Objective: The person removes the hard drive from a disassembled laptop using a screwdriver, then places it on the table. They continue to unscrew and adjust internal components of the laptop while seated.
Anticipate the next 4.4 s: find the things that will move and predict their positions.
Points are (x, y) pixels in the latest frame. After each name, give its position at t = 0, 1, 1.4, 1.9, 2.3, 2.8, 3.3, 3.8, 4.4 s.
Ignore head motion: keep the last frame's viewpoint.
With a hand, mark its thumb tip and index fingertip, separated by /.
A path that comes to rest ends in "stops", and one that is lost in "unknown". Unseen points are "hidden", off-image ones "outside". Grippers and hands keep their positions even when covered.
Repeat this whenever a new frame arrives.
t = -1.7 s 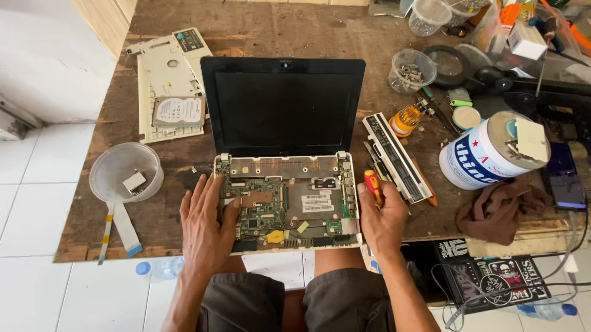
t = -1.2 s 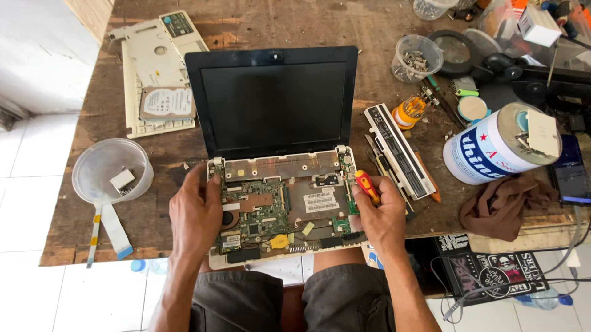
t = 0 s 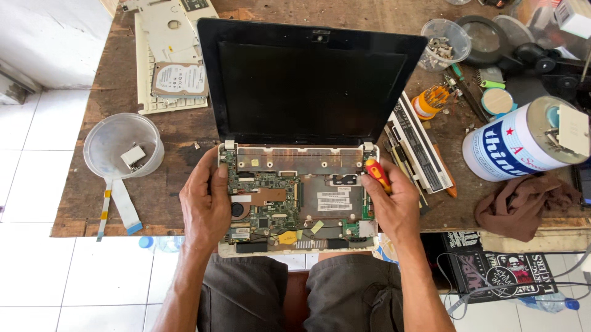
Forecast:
red and yellow screwdriver: (380, 176) (383, 177) (382, 175) (382, 171) (384, 169) (381, 165) (351, 190) (285, 216) (255, 219)
left hand: (222, 169)/(220, 150) (218, 168)/(220, 148) (216, 169)/(221, 150) (223, 182)/(225, 157) (254, 245)/(216, 201) (253, 235)/(236, 205) (256, 233)/(244, 215) (259, 240)/(227, 208) (256, 241)/(227, 211)
right hand: (364, 176)/(369, 166) (369, 177)/(377, 161) (368, 176)/(377, 161) (369, 169)/(379, 154) (367, 170)/(379, 153) (368, 169)/(378, 160) (338, 185)/(340, 176) (274, 222)/(277, 199) (246, 224)/(246, 200)

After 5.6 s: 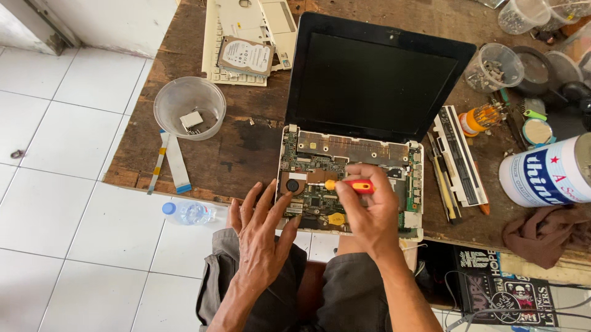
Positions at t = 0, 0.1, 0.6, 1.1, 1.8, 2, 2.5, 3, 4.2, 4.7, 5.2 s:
red and yellow screwdriver: (345, 186) (355, 188) (358, 189) (356, 189) (355, 189) (355, 188) (355, 190) (358, 190) (456, 182) (403, 158) (441, 171)
left hand: (296, 222)/(291, 196) (296, 222)/(292, 196) (292, 222)/(290, 197) (291, 223)/(290, 196) (285, 195)/(278, 175) (289, 156)/(282, 134) (289, 151)/(285, 130) (287, 149)/(287, 133) (298, 139)/(284, 136) stops
right hand: (341, 186)/(344, 174) (350, 187)/(354, 174) (353, 188)/(356, 176) (352, 188)/(355, 177) (351, 187)/(354, 177) (350, 188)/(356, 174) (351, 191)/(353, 179) (354, 191)/(356, 178) (429, 176)/(438, 166) (414, 168)/(401, 142) (421, 167)/(430, 150)

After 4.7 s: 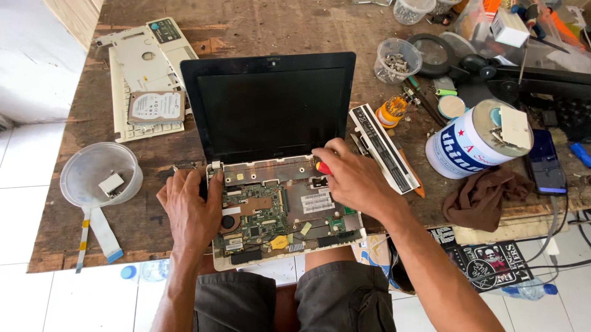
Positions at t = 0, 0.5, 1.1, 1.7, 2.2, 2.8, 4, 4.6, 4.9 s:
open laptop with exposed motherboard: (272, 160) (277, 159) (277, 159) (275, 159) (278, 158) (279, 159) (269, 150) stops
red and yellow screwdriver: (323, 168) (361, 171) (357, 181) (358, 180) (358, 179) (360, 181) (340, 177) stops
left hand: (221, 176)/(210, 175) (221, 176)/(209, 175) (225, 201)/(194, 171) (320, 179)/(325, 155) (325, 180)/(325, 158) (240, 242)/(229, 220) (194, 244)/(189, 231) (272, 208)/(260, 179) (316, 198)/(302, 166)
right hand: (335, 175)/(318, 153) (344, 171)/(346, 153) (343, 176)/(349, 165) (348, 174)/(350, 164) (348, 176)/(351, 164) (347, 176)/(352, 167) (332, 174)/(334, 165) (329, 177)/(333, 167) (333, 180)/(336, 166)

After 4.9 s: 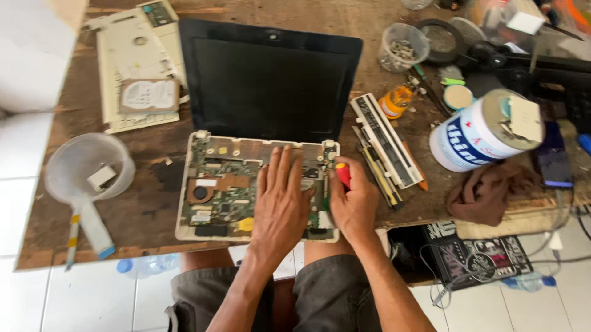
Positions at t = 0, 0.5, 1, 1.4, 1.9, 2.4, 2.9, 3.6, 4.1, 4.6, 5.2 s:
red and yellow screwdriver: (344, 174) (383, 171) (370, 197) (376, 176) (387, 154) (424, 135) (355, 144) (334, 126) (333, 135) (341, 131) (338, 135)
left hand: (316, 192)/(301, 159) (313, 197)/(317, 174) (317, 201)/(321, 193) (318, 196)/(321, 190) (322, 194)/(321, 186) (329, 201)/(319, 182) stops
right hand: (333, 173)/(336, 158) (374, 161)/(374, 157) (358, 193)/(374, 173) (365, 176)/(376, 153) (383, 150)/(395, 125) (423, 134)/(441, 114) (346, 143)/(356, 126) (324, 127)/(336, 129) (329, 139)/(321, 131) (325, 123)/(337, 129) (337, 144)/(331, 120)

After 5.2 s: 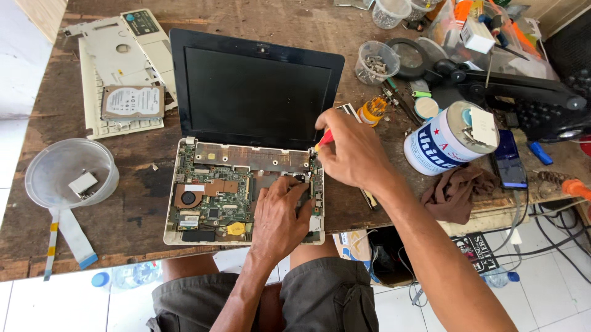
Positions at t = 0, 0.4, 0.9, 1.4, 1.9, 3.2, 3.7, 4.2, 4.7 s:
right hand: (323, 148)/(317, 126) (313, 150)/(314, 124) (321, 131)/(322, 130) (326, 149)/(321, 122) (326, 142)/(324, 120) (329, 146)/(329, 124) (316, 138)/(311, 134) (322, 152)/(315, 122) (333, 143)/(326, 121)

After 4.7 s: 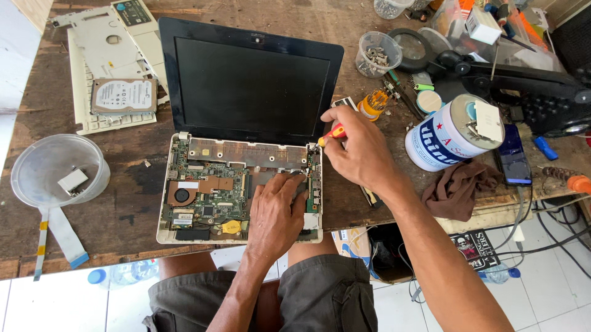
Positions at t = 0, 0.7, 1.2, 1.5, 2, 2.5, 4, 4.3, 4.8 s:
red and yellow screwdriver: (332, 135) (333, 173) (320, 168) (316, 176) (410, 137) (494, 101) (338, 185) stops
left hand: (304, 192)/(306, 177) (293, 184)/(295, 179) (292, 184)/(292, 198) (294, 188)/(285, 206) (296, 187)/(301, 174) (300, 190)/(304, 173) (297, 184)/(299, 174) (307, 182)/(306, 186) (308, 182)/(307, 190)
right hand: (331, 138)/(324, 115) (325, 172)/(329, 159) (310, 186)/(298, 174) (303, 191)/(303, 190) (415, 157)/(405, 156) (471, 117)/(471, 114) (325, 195)/(324, 182) (324, 201)/(321, 184) (323, 202)/(319, 186)

